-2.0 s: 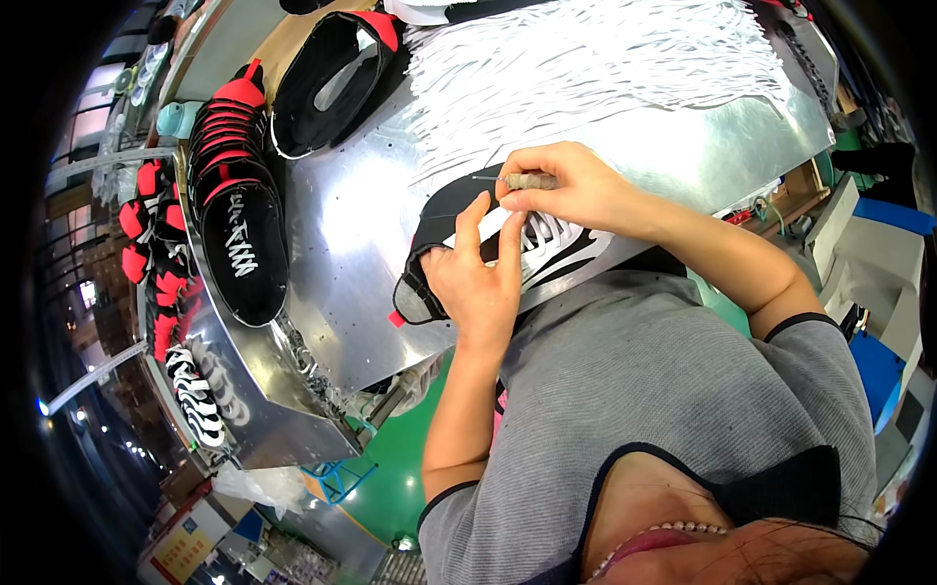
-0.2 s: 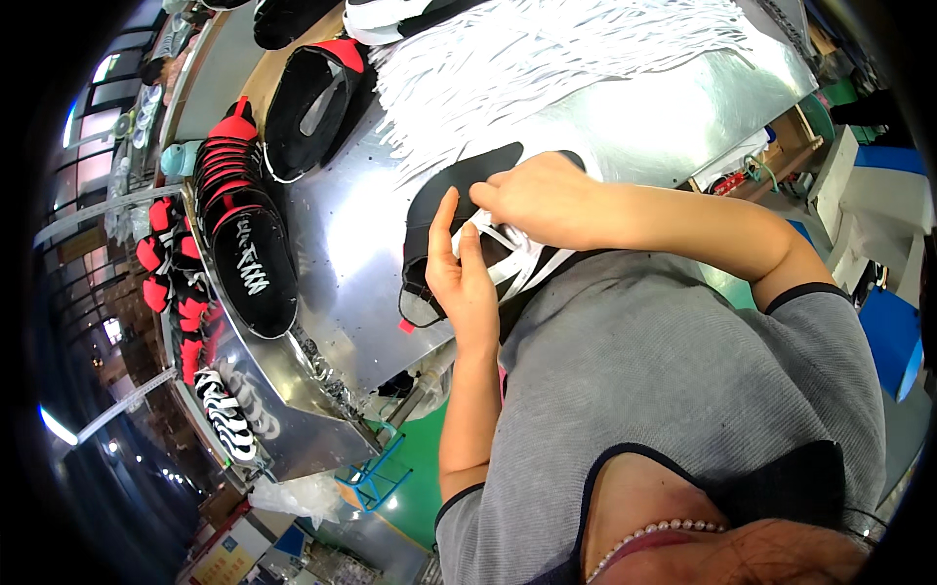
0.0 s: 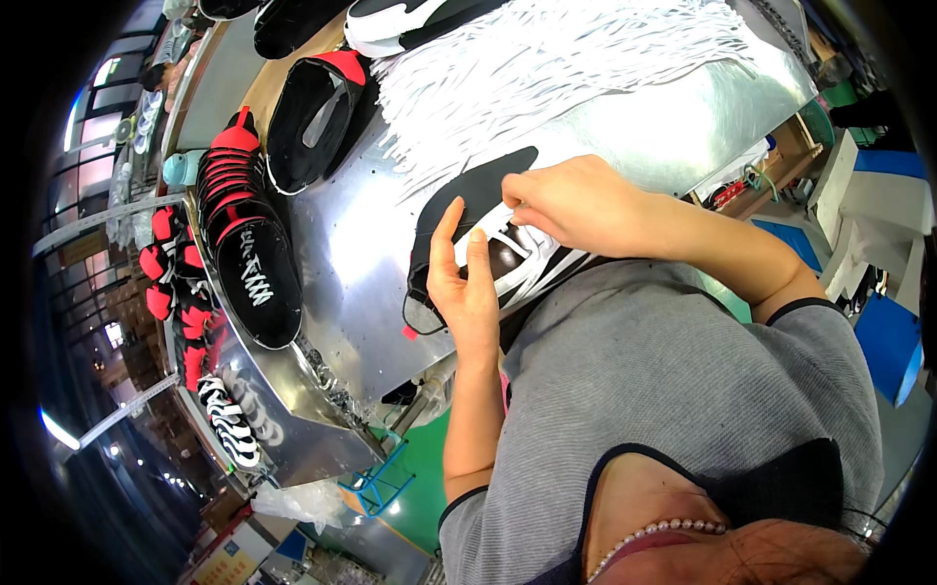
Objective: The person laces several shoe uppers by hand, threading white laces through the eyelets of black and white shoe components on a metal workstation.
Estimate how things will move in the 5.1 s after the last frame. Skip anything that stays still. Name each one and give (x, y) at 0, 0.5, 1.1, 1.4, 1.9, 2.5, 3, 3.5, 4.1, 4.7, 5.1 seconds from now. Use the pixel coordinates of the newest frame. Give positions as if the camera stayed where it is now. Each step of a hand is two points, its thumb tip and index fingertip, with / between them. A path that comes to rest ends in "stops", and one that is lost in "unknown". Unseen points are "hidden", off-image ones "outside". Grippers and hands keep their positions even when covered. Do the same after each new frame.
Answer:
black and white shoe upper: (501, 241) (500, 235) (500, 235) (498, 238) (481, 207) (482, 210) (479, 206) (484, 203) (485, 202) (489, 211) (508, 217)
small awl with wrapped handle: hidden (511, 170) (515, 170) (535, 196) (573, 331) (548, 222) (532, 204) (553, 221) (565, 224) (556, 178) (548, 146)
white shoelace: (515, 240) (522, 228) (519, 230) (510, 232) (500, 264) (505, 194) (494, 186) (501, 183) (502, 183) (505, 187) (542, 192)
left hand: (482, 234)/(462, 207) (491, 227)/(453, 200) (490, 227)/(435, 191) (496, 251)/(455, 203) (449, 195)/(441, 180) (493, 255)/(477, 237) (504, 234)/(483, 227) (507, 231)/(487, 222) (508, 229)/(490, 222) (522, 241)/(511, 220) (537, 246)/(526, 227)
right hand: (528, 217)/(532, 207) (512, 176)/(507, 167) (507, 180)/(502, 168) (520, 211)/(499, 199) (551, 344)/(539, 345) (530, 238)/(536, 233) (507, 219)/(513, 210) (540, 229)/(548, 217) (547, 229)/(557, 221) (526, 228)/(534, 220) (544, 158)/(541, 148)

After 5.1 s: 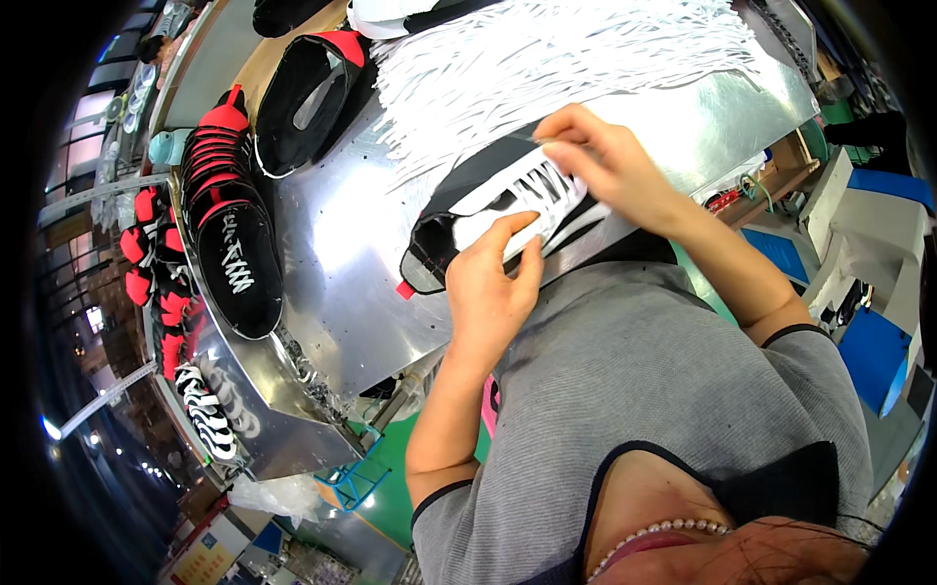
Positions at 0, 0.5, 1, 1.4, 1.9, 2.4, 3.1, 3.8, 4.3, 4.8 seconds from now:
black and white shoe upper: (505, 212) (492, 218) (419, 309) (263, 300) (245, 262) stops
black and white shoe upper: (310, 102) (310, 102) (310, 102) (310, 102) (310, 102) (284, 168) (401, 246) (426, 243) (419, 224) (426, 233)
small awl with wrapped handle: (553, 142) (544, 141) (484, 205) (484, 156) (441, 231) (487, 154) (478, 164) (471, 166) (481, 203) (487, 200)
white shoelace: (542, 189) (526, 194) (450, 268) (259, 314) (242, 263) stops
white shoelace: hidden hidden hidden hidden hidden hidden (524, 275) (498, 239) (454, 239) (476, 244)
left hand: (534, 243)/(523, 223) (502, 277)/(484, 259) (381, 380)/(380, 324) (269, 232)/(255, 247) (287, 167)/(260, 182) (253, 178)/(226, 180) (392, 275)/(372, 268) (375, 207)/(448, 201) (414, 209)/(444, 194) (434, 210)/(442, 193)
right hand: (548, 153)/(546, 143) (532, 147)/(530, 135) (470, 223)/(461, 203) (495, 168)/(474, 153) (452, 234)/(448, 226) (496, 160)/(499, 144) (469, 191)/(469, 189) (443, 181)/(446, 182) (459, 223)/(468, 222) (471, 213)/(470, 189)

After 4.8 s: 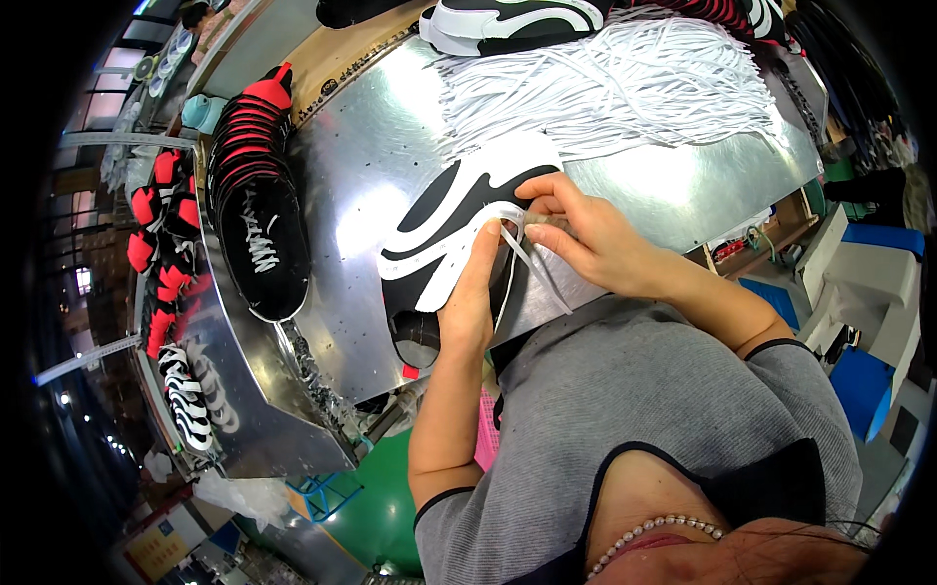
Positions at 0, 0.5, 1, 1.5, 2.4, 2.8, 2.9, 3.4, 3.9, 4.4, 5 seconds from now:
black and white shoe upper: (468, 246) (462, 258) (445, 248) (480, 240) (483, 235) (479, 240) (482, 243) (487, 239) (485, 228) (485, 227) (486, 250)
small awl with wrapped handle: (546, 221) (533, 219) (590, 166) (583, 143) (596, 193) (530, 134) (524, 127) (534, 133) (555, 226) (554, 223) (578, 189)
white shoelace: (527, 260) (529, 264) (515, 263) (534, 264) (576, 233) (532, 207) (527, 206) (526, 202) (514, 207) (514, 205) (512, 229)
left hand: (491, 222)/(496, 209) (505, 234)/(506, 213) (479, 239)/(487, 225) (512, 281)/(493, 252) (502, 258)/(488, 244) (531, 233)/(507, 231) (537, 231)/(509, 236) (515, 205)/(492, 223) (500, 191)/(483, 211) (506, 193)/(488, 212) (517, 246)/(514, 224)
right hand: (531, 230)/(530, 208) (534, 225)/(534, 214) (561, 201)/(565, 162) (548, 168)/(550, 148) (569, 222)/(564, 215) (495, 153)/(498, 157) (490, 148)/(487, 149) (519, 139)/(517, 124) (554, 232)/(558, 227) (552, 229)/(559, 223) (523, 230)/(529, 213)

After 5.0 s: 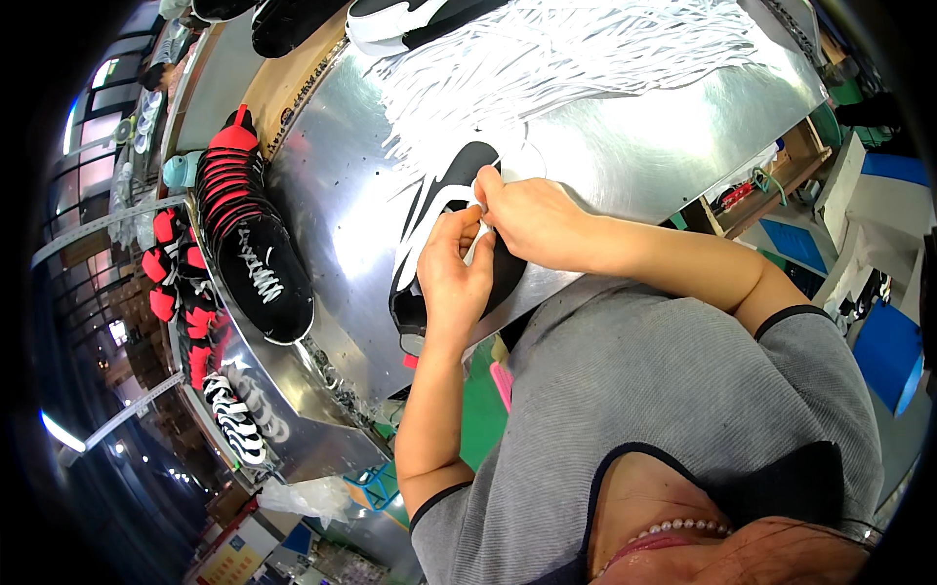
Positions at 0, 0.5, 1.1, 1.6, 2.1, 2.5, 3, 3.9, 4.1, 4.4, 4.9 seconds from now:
black and white shoe upper: (457, 246) (449, 229) (449, 220) (452, 230) (506, 216) (477, 196) (457, 199) (487, 201) (488, 201) (483, 202) (486, 210)
small awl with wrapped handle: (534, 166) (548, 129) (558, 135) (561, 154) (618, 132) (591, 116) (520, 162) (538, 168) (522, 179) (540, 166) hidden
white shoelace: (480, 219) (547, 260) (520, 238) (517, 248) (387, 278) (424, 203) (478, 174) (533, 210) (512, 188) (528, 211) (529, 212)
left hand: (488, 236)/(481, 213) (487, 266)/(492, 242) (462, 217)/(469, 214) (443, 240)/(442, 234) (257, 362)/(258, 363) (380, 209)/(379, 209) (462, 173)/(459, 165) (495, 182)/(501, 192) (498, 182)/(501, 189) (495, 187)/(499, 198) (502, 200)/(507, 202)
right hand: (492, 218)/(495, 198) (533, 166)/(528, 127) (519, 169)/(533, 131) (526, 184)/(536, 157) (592, 156)/(596, 134) (567, 129)/(572, 108) (490, 183)/(485, 173) (523, 186)/(519, 147) (516, 191)/(512, 150) (526, 185)/(528, 160) (520, 188)/(520, 168)

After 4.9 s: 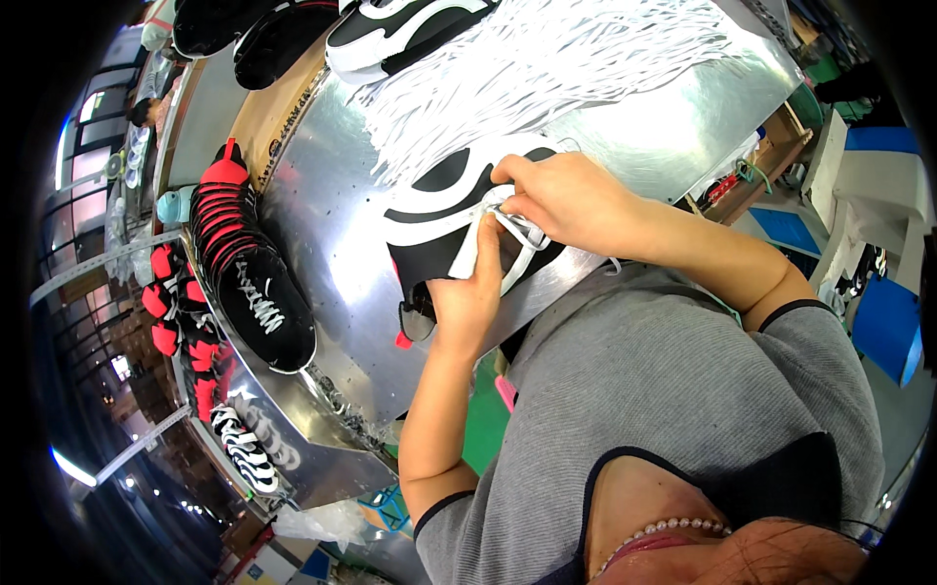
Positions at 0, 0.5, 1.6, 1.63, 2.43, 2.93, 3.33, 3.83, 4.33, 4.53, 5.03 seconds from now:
black and white shoe upper: (476, 230) (481, 238) (482, 259) (483, 260) (492, 251) (501, 264) (500, 264) (481, 238) stops
small awl with wrapped handle: hidden hidden (492, 178) (491, 182) (488, 198) (490, 181) (519, 164) (565, 233) (559, 263) (536, 186) (520, 173)
white shoelace: (518, 228) (537, 216) (505, 241) (506, 244) (508, 238) (498, 256) (529, 244) (518, 224) (521, 251) (515, 218) (512, 214)
left hand: (491, 219)/(495, 220) (489, 221)/(501, 226) (489, 301)/(478, 299) (493, 295)/(484, 294) (502, 247)/(452, 197) (476, 292)/(470, 229) (484, 322)/(475, 297) (501, 265)/(486, 262) (505, 267)/(493, 259) (501, 266)/(493, 256) (521, 263)/(498, 243)
right hand: (507, 205)/(506, 185) (495, 154)/(488, 152) (476, 208)/(470, 173) (477, 220)/(469, 180) (496, 210)/(486, 194) (485, 189)/(487, 177) (495, 187)/(500, 175) (551, 252)/(552, 230) (544, 292)/(549, 289) (513, 214)/(519, 214) (496, 197)/(504, 200)

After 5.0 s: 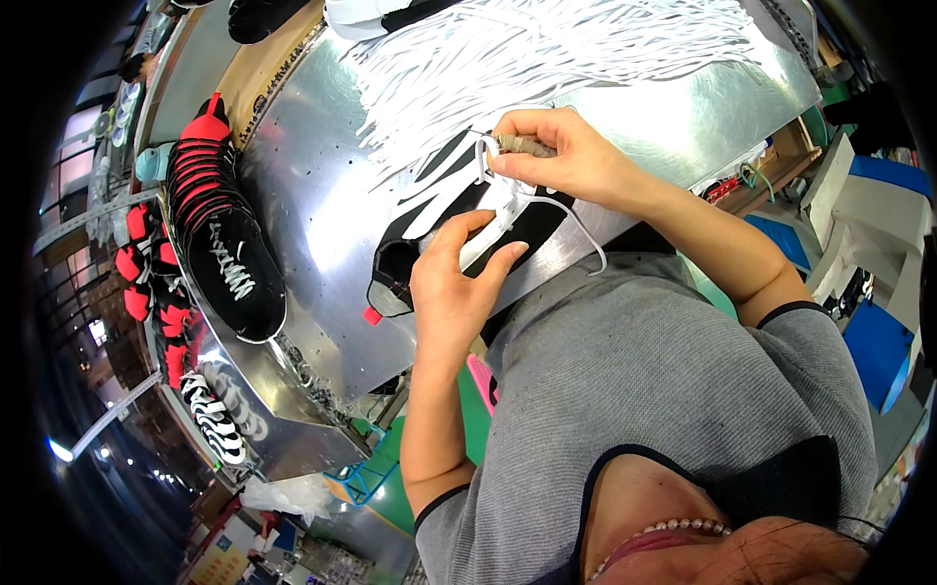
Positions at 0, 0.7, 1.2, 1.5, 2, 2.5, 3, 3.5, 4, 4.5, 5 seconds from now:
black and white shoe upper: (468, 216) (472, 212) (474, 214) (471, 215) (471, 216) (475, 217) (478, 203) (474, 204) (484, 210) (482, 222) (479, 249)
small awl with wrapped handle: (520, 145) (517, 138) (518, 137) (521, 139) (521, 142) (523, 139) (564, 214) (541, 211) (615, 181) (517, 217) (496, 180)
white shoelace: (507, 187) (504, 182) (505, 182) (506, 183) (507, 182) (507, 180) (504, 163) (507, 166) (534, 202) (535, 255) (508, 231)
left hand: (510, 241)/(487, 217) (515, 228)/(499, 209) (515, 236)/(498, 229) (508, 240)/(492, 253) (510, 228)/(469, 212) (501, 225)/(488, 219) (505, 221)/(491, 213) (510, 225)/(501, 209) (514, 242)/(497, 239) (522, 264)/(514, 263) (511, 255)/(457, 218)
right hand: (491, 167)/(499, 171) (489, 157)/(499, 161) (492, 156)/(501, 160) (493, 159)/(502, 162) (495, 161)/(500, 163) (499, 152)/(497, 144) (548, 220)/(556, 208) (536, 215)/(550, 206) (598, 199)/(598, 178) (515, 241)/(501, 230) (471, 196)/(466, 192)

